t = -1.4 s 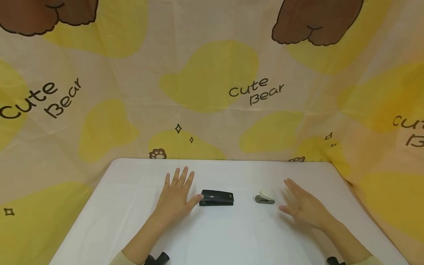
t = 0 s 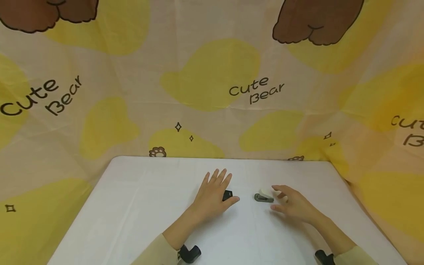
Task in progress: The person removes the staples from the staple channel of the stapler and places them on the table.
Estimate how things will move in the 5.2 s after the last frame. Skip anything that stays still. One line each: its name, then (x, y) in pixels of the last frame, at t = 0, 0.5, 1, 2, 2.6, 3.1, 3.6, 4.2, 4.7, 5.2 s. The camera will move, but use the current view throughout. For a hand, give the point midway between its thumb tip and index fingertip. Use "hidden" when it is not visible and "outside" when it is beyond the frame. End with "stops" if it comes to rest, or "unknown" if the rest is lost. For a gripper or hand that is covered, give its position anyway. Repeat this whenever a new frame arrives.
small white stapler: (264, 197) (264, 197) (265, 195) (265, 197) (265, 203) (263, 208) (260, 212) (254, 217) (250, 221) (244, 224)
left hand: (233, 186) (248, 191) (258, 190) (260, 196) (259, 200) (257, 206) (254, 210) (248, 215) (242, 220) (237, 224)
right hand: (269, 198) (268, 199) (268, 199) (268, 201) (267, 206) (265, 211) (262, 215) (257, 220) (252, 225) (248, 228)

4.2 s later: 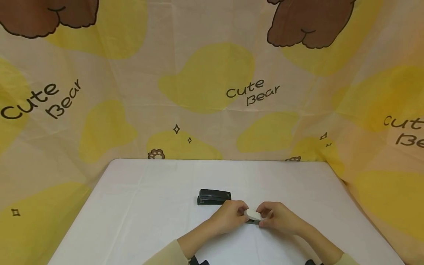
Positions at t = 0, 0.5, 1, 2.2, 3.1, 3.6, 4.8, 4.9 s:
small white stapler: (253, 217) (248, 221) (243, 224) (232, 231) stops
left hand: (246, 216) (241, 221) (236, 225) (224, 233) stops
right hand: (255, 220) (251, 225) (247, 228) (235, 235) (233, 232) (227, 231) stops

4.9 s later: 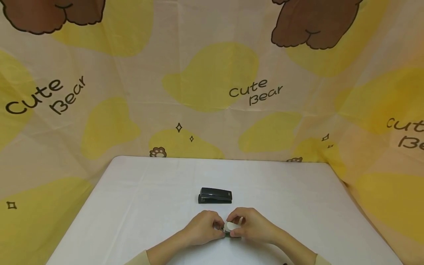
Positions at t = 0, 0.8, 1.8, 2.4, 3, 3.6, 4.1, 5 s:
right hand: (227, 230) (233, 229) (242, 228) (246, 229) (249, 231) (250, 228) (250, 227) (233, 240)

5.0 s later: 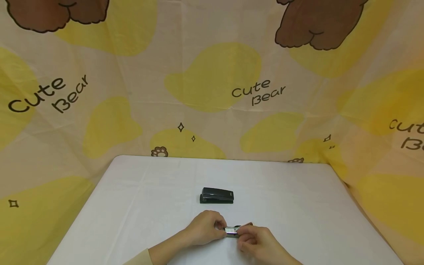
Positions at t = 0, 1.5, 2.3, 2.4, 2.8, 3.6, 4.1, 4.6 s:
right hand: (235, 241) (231, 240) (230, 236) (230, 235) (229, 234) (229, 234) (228, 232) (231, 229)

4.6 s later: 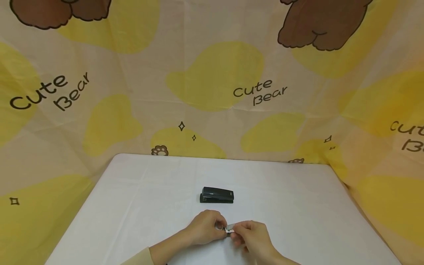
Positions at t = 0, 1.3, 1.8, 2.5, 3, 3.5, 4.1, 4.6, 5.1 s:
small white stapler: (231, 232) (239, 230) stops
silver strip of staples: (231, 227) (258, 212) (266, 209) (278, 205) (283, 209) stops
right hand: (231, 228) (259, 213) (268, 211) (279, 207) (284, 210) (284, 212) (286, 211) (276, 207) (261, 218)

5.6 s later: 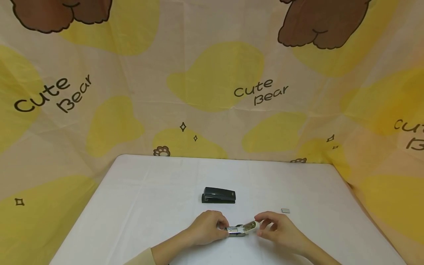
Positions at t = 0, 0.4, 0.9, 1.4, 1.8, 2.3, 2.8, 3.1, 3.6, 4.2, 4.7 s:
small white stapler: (241, 230) (241, 230) (244, 230) (253, 227) (259, 226) (270, 226) (279, 224) (284, 224) (292, 224) stops
left hand: (226, 234) (226, 234) (228, 233) (237, 230) (243, 230) (253, 229) (262, 227) (266, 226) (275, 225) (276, 226) (273, 222)
right hand: (253, 227) (252, 227) (254, 227) (263, 226) (271, 225) (280, 223) (289, 221) (295, 221) (305, 223) (307, 225) (312, 215)

